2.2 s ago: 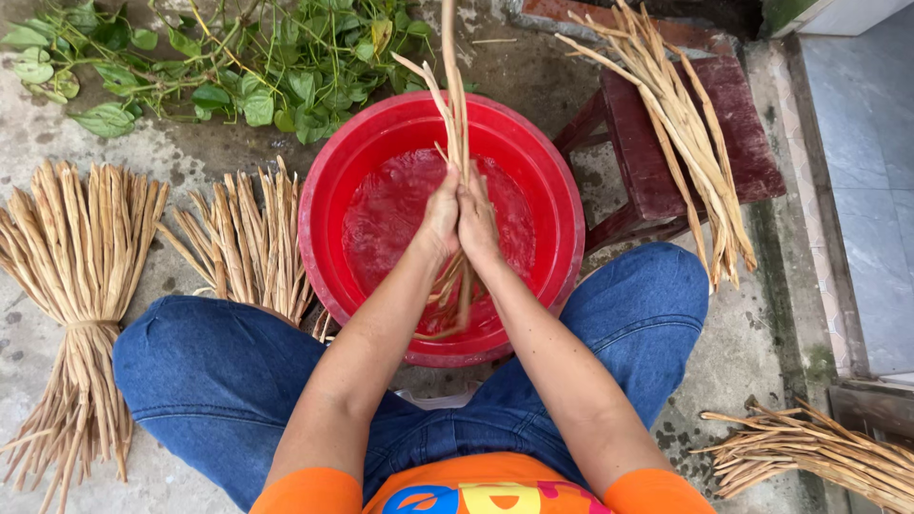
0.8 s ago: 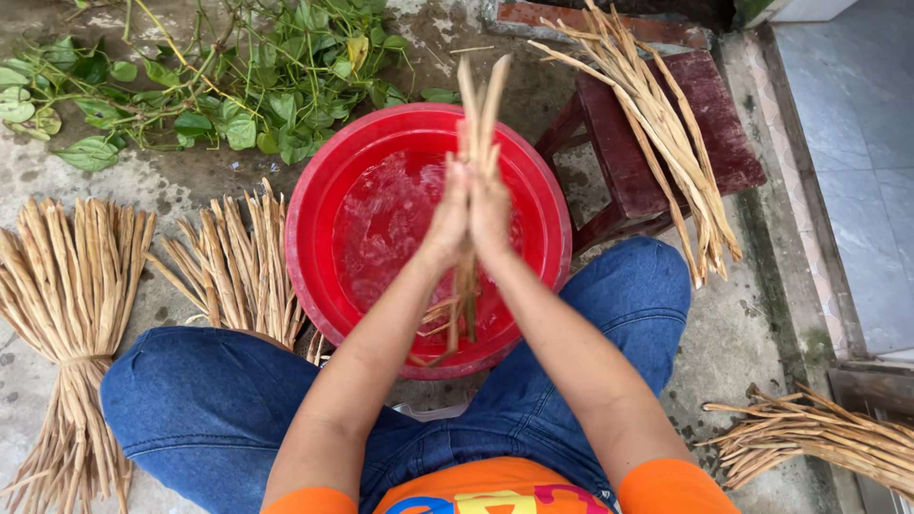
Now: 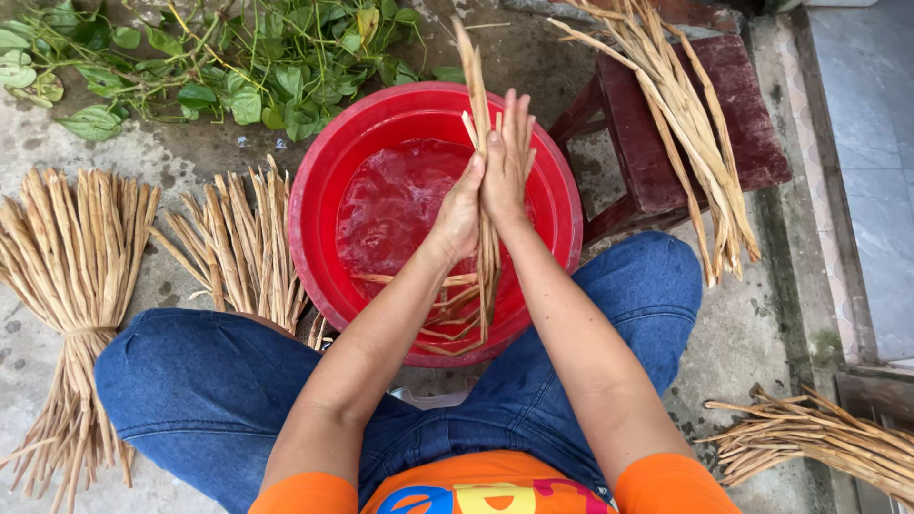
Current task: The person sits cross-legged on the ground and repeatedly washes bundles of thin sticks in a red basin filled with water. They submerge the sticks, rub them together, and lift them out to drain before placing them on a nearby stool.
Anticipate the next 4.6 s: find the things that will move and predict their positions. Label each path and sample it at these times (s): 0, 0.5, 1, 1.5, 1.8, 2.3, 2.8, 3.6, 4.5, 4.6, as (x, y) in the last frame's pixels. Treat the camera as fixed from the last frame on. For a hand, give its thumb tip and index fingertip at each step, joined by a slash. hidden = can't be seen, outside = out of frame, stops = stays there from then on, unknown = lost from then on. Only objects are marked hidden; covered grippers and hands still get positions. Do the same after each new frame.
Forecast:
bundle of thin tan sticks: (484, 193) (474, 192) (513, 202) (499, 190) (427, 140) (438, 151) (455, 156) (466, 142) stops
left hand: (467, 149)/(498, 144) (459, 143)/(480, 137) (517, 188)/(520, 195) (509, 177)/(521, 186) (423, 97)/(438, 75) (426, 148)/(453, 146) (441, 150)/(481, 157) (423, 129)/(453, 120) (457, 145)/(474, 138) (477, 148)/(478, 139)
right hand: (490, 133)/(499, 96) (471, 134)/(484, 91) (554, 89)/(525, 106) (589, 95)/(530, 86) (426, 196)/(420, 168) (442, 172)/(448, 139) (457, 159)/(460, 132) (447, 171)/(451, 149) (467, 152)/(472, 118) (472, 144)/(482, 111)

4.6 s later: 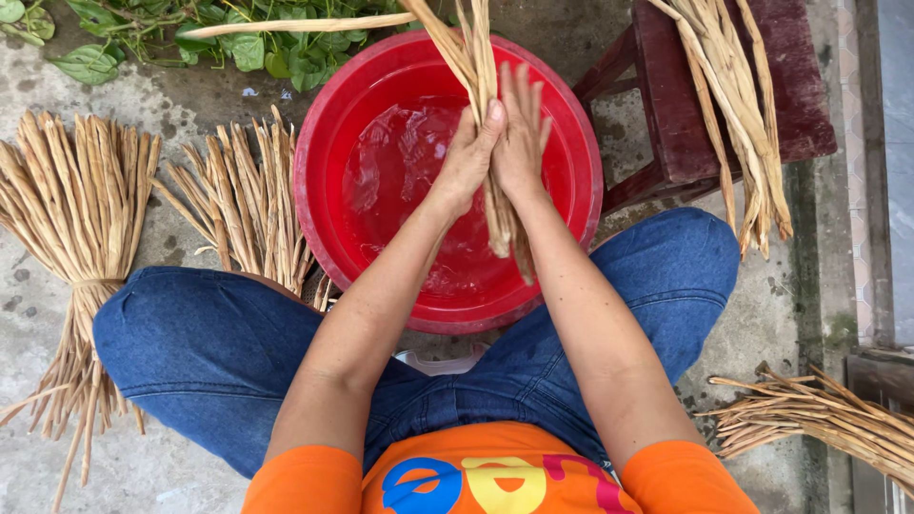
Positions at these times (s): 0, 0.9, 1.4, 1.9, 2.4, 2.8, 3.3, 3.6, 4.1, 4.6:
bundle of thin tan sticks: (483, 103) (398, 74) (465, 79) (443, 78) (437, 99) (462, 95) (464, 79) (452, 78) (414, 78) (511, 122)
left hand: (494, 104)/(494, 95) (445, 69)/(412, 27) (453, 84)/(485, 94) (431, 79)/(466, 72) (417, 80)/(443, 54) (425, 80)/(461, 57) (437, 81)/(481, 90) (421, 86)/(464, 78) (452, 78)/(430, 41) (509, 156)/(507, 184)
right hand: (489, 100)/(500, 63) (513, 127)/(475, 136) (480, 131)/(495, 93) (463, 151)/(465, 114) (460, 155)/(463, 117) (468, 133)/(479, 93) (471, 134)/(477, 98) (468, 130)/(470, 92) (503, 142)/(474, 134) (495, 125)/(488, 122)

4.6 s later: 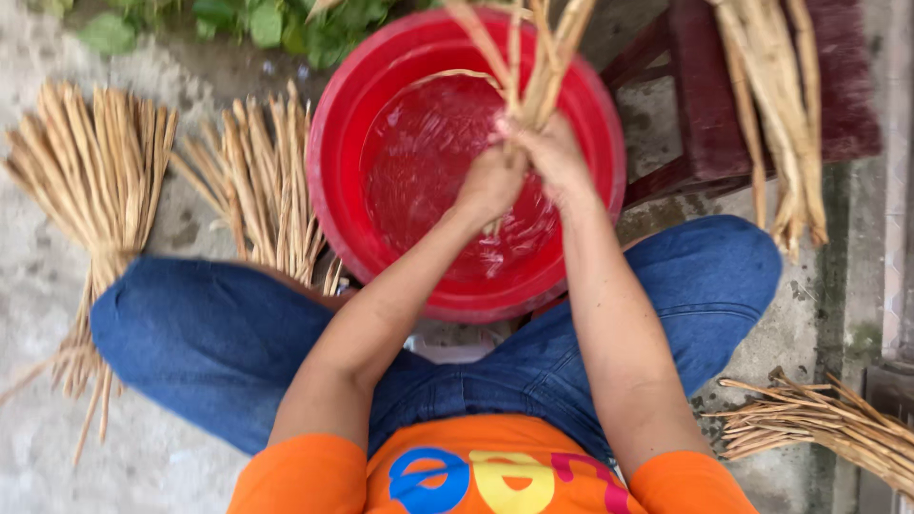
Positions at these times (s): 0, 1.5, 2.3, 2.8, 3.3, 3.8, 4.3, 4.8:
bundle of thin tan sticks: (531, 107) (440, 54) (498, 120) (424, 120) (442, 107) (486, 129) (441, 99) (485, 122)
left hand: (528, 143)/(524, 172) (436, 66)/(469, 63) (464, 154)/(467, 192) (424, 117)/(455, 123) (445, 113)/(473, 109) (463, 149)/(474, 170) (442, 106)/(471, 122) (472, 119)/(494, 118)
right hand: (515, 110)/(508, 106) (442, 98)/(458, 64) (469, 117)/(463, 110) (410, 121)/(433, 105) (440, 119)/(454, 92) (470, 107)/(467, 94) (425, 108)/(438, 92) (480, 119)/(487, 88)

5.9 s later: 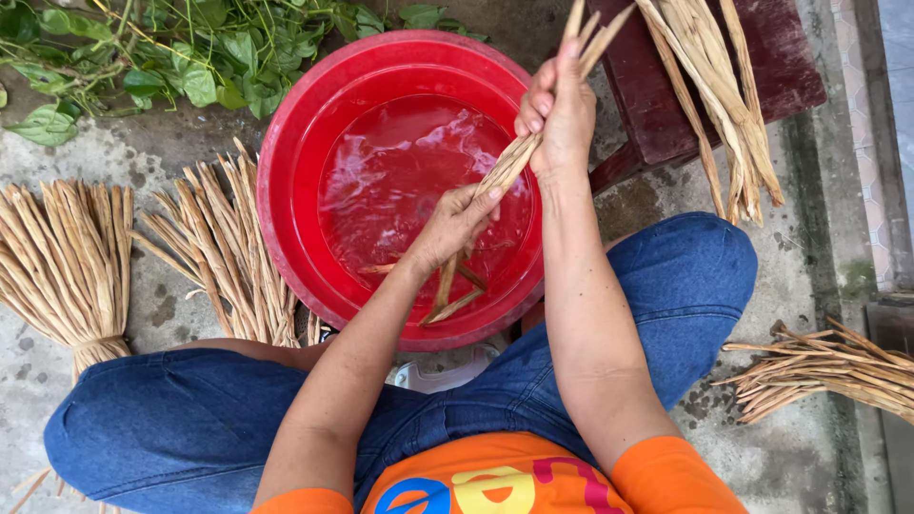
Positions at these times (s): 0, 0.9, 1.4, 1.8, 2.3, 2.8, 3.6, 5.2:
bundle of thin tan sticks: (514, 160) (352, 151) (410, 143) (414, 182) (424, 204) (413, 184) (422, 177) (351, 121)
left hand: (496, 191)/(497, 210) (380, 163)/(373, 148) (388, 76)/(335, 36) (431, 227)/(399, 202) (451, 261)/(451, 269) (436, 231)/(387, 210) (476, 204)/(468, 198) (362, 90)/(329, 76)

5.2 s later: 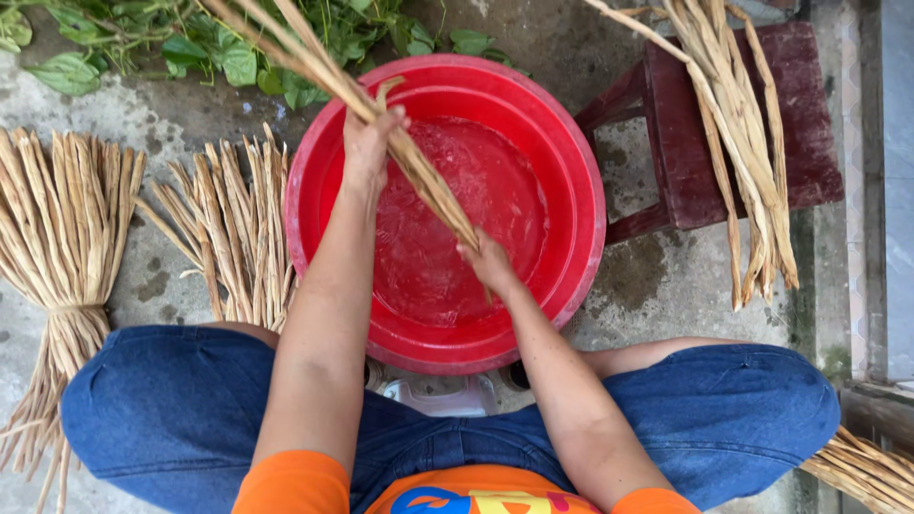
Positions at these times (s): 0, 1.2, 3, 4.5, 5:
bundle of thin tan sticks: (383, 126) (771, 131) hidden (787, 162) (787, 162)
bundle of thin tan sticks: hidden hidden hidden (371, 121) (429, 176)
left hand: (403, 99)/(371, 78) (539, 1)/(542, 0) (229, 286)/(182, 284) (375, 160)/(395, 135) (407, 219)/(375, 207)
right hand: (453, 244)/(456, 239) (772, 216)/(789, 217) unknown

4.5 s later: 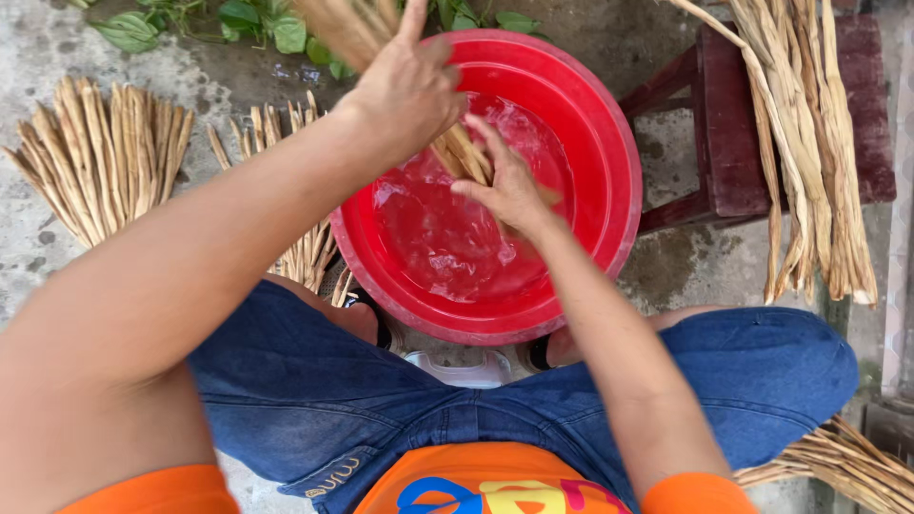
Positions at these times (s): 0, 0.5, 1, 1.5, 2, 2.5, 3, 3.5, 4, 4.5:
bundle of thin tan sticks: (414, 93) (461, 157) (494, 155) (450, 182) (481, 177) (424, 92) (481, 97) (479, 87) (475, 88) (520, 143)
left hand: (415, 131)/(436, 108) (437, 198)/(405, 184) (429, 188)/(420, 191) (470, 221)/(473, 256) (487, 239)/(465, 249) (448, 42)/(452, 53) (508, 20)/(510, 60) (501, 47)/(503, 57) (510, 49)/(510, 44) (514, 105)/(529, 99)
right hand: (447, 197)/(468, 112) (486, 225)/(520, 190) (492, 226)/(500, 219) (443, 261)/(445, 250) (467, 249)/(462, 251) (445, 231)/(455, 219) (455, 203)/(467, 177) (494, 165)/(502, 141) (559, 159)/(561, 104) (532, 114)/(541, 81)

